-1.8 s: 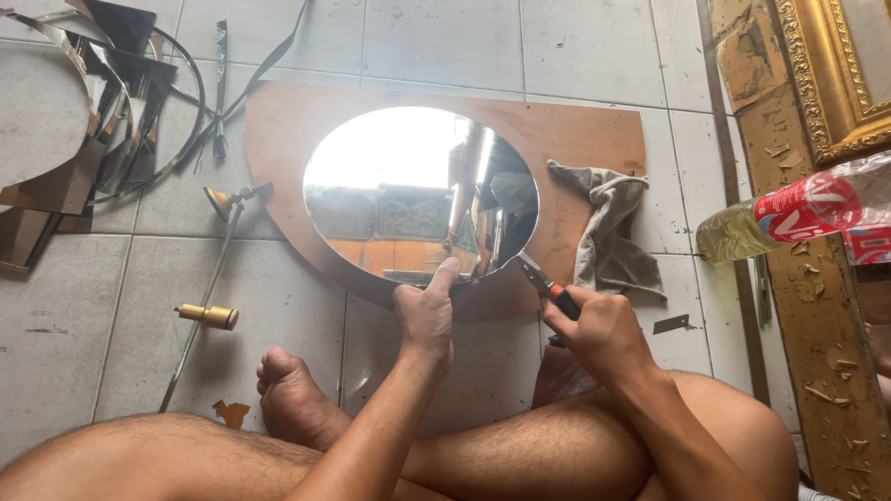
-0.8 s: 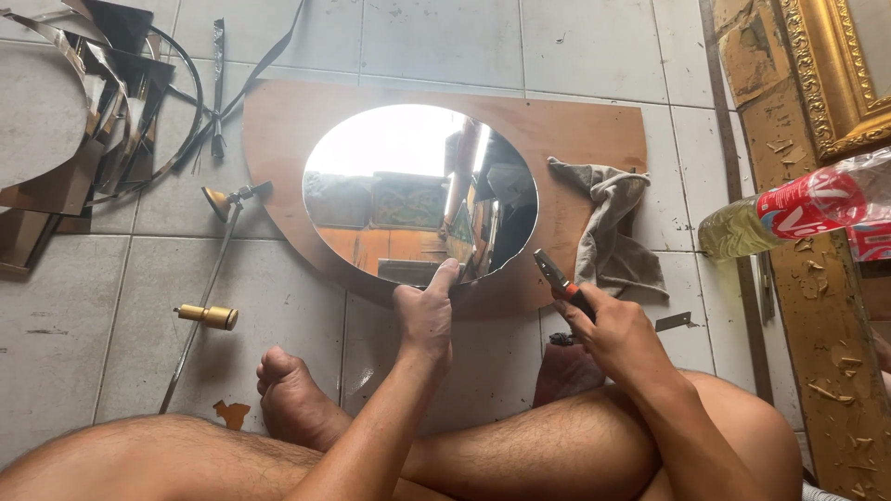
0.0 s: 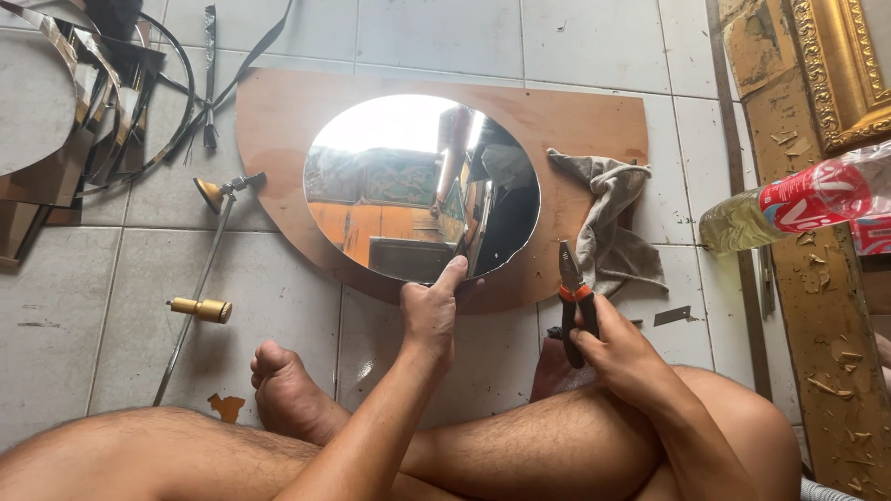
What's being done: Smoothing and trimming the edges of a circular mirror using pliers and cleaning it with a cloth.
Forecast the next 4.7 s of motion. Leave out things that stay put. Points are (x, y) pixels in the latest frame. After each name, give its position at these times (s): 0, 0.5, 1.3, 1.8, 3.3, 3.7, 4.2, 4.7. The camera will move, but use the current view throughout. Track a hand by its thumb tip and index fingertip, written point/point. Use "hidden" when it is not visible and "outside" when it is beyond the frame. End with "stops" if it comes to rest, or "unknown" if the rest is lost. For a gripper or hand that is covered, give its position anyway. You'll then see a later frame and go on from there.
pliers with orange and black handles: (575, 291) (563, 298) stops
left hand: (464, 257)/(453, 265) (490, 260)/(473, 274) (489, 267)/(468, 282) (491, 268)/(468, 281) (490, 266)/(480, 286) (497, 266)/(491, 283) (500, 264)/(471, 280) (488, 267)/(460, 284)
right hand: (573, 337)/(573, 329) (547, 323)/(565, 338) (547, 310)/(567, 340) (545, 306)/(563, 339) (550, 308)/(569, 342) (549, 305)/(564, 339) (547, 299)/(565, 338) (553, 309)/(568, 345)

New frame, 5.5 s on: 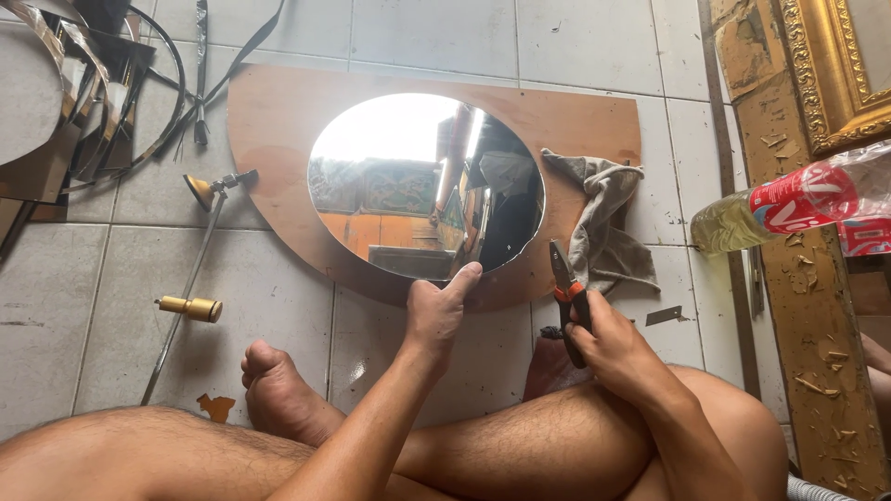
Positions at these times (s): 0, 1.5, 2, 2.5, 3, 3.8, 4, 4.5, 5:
pliers with orange and black handles: (569, 291) (551, 294) (553, 290) (553, 292) (553, 291) (554, 292) (558, 295) (561, 288) (566, 289)
left hand: (477, 267)/(458, 281) (483, 268)/(482, 291) (485, 268)/(483, 291) (487, 267)/(485, 292) (488, 265)/(471, 284) (476, 272)/(483, 291) stops
right hand: (570, 333)/(571, 324) (543, 307)/(562, 338) (546, 305)/(564, 336) (545, 305)/(564, 336) (544, 305)/(563, 335) (543, 304)/(563, 339) (545, 308)/(565, 343) (553, 326)/(566, 327) (543, 321)/(569, 332)

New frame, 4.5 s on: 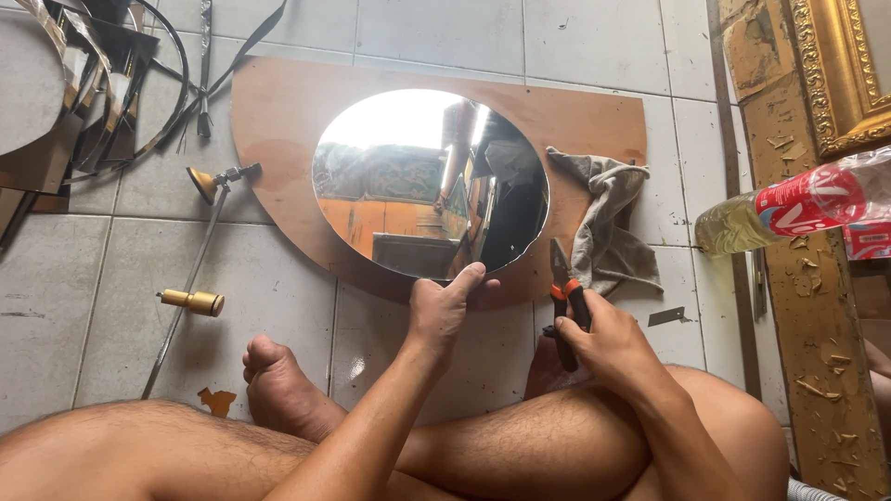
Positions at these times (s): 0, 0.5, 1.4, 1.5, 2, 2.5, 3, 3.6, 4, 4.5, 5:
pliers with orange and black handles: (565, 288) (571, 289) (553, 296) (552, 296) (551, 295) (553, 293) (554, 292) (554, 292) (554, 293) (552, 298) (549, 300)
right hand: (556, 327)/(569, 328) (548, 321)/(573, 333) (540, 312)/(552, 335) (539, 308)/(555, 333) (538, 307)/(553, 334) (538, 307)/(554, 333) (541, 302)/(558, 329) (545, 302)/(560, 328) (545, 300)/(560, 325) (539, 309)/(560, 332) (536, 315)/(560, 336)

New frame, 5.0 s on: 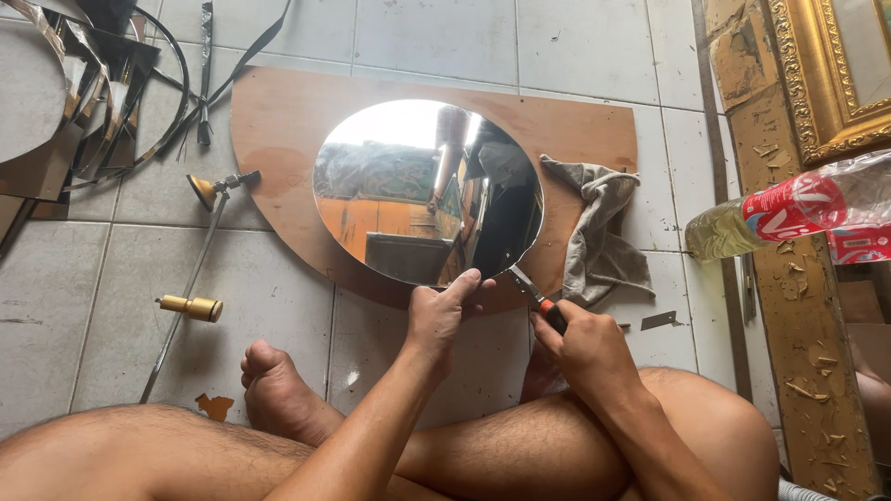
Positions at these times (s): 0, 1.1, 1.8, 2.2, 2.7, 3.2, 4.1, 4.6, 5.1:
pliers with orange and black handles: (544, 305) (570, 275) (547, 290) (550, 284) stops
left hand: (479, 274)/(485, 287) (453, 269)/(432, 285) (443, 272)/(430, 279) stops
right hand: (531, 320)/(555, 341) (576, 310)/(582, 296) (540, 311)/(559, 330) (539, 301)/(557, 319) (537, 299)/(557, 315) (535, 297)/(555, 315) (539, 295)/(565, 316) stops

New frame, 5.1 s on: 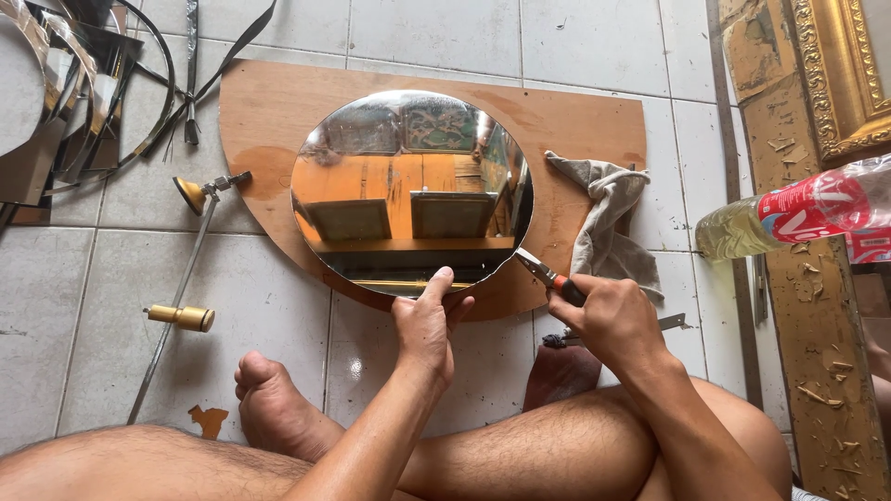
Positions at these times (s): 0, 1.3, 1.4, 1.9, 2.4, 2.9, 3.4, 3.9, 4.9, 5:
right hand: (543, 294)/(572, 318) (547, 299)/(572, 324) (546, 309)/(564, 328) (542, 308)/(565, 327) (540, 303)/(567, 325) (539, 301)/(566, 323) (539, 300)/(567, 323) (540, 300)/(565, 322) (564, 303)/(577, 304) (570, 318)/(576, 308)

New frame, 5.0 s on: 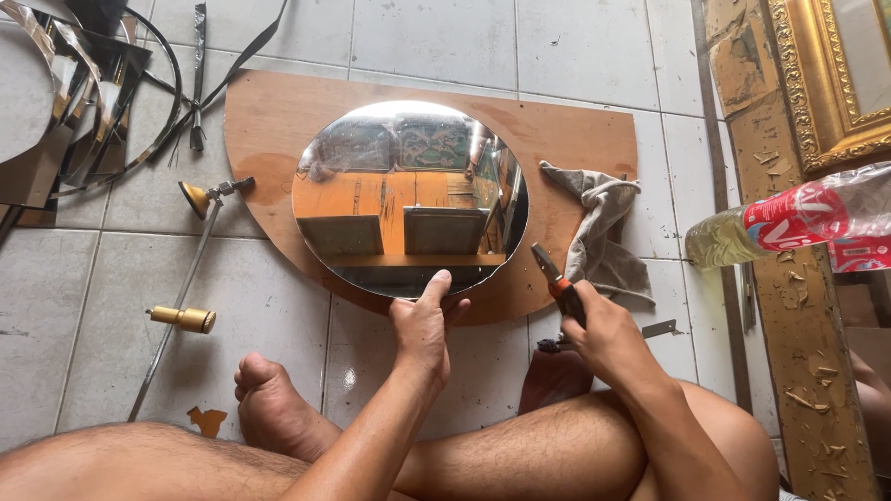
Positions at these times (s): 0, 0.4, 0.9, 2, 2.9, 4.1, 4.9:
right hand: (564, 324)/(570, 314) (557, 320)/(576, 324) (541, 301)/(568, 325) (535, 302)/(559, 321) (536, 304)/(559, 321) (535, 303)/(567, 326) (557, 322)/(563, 318)

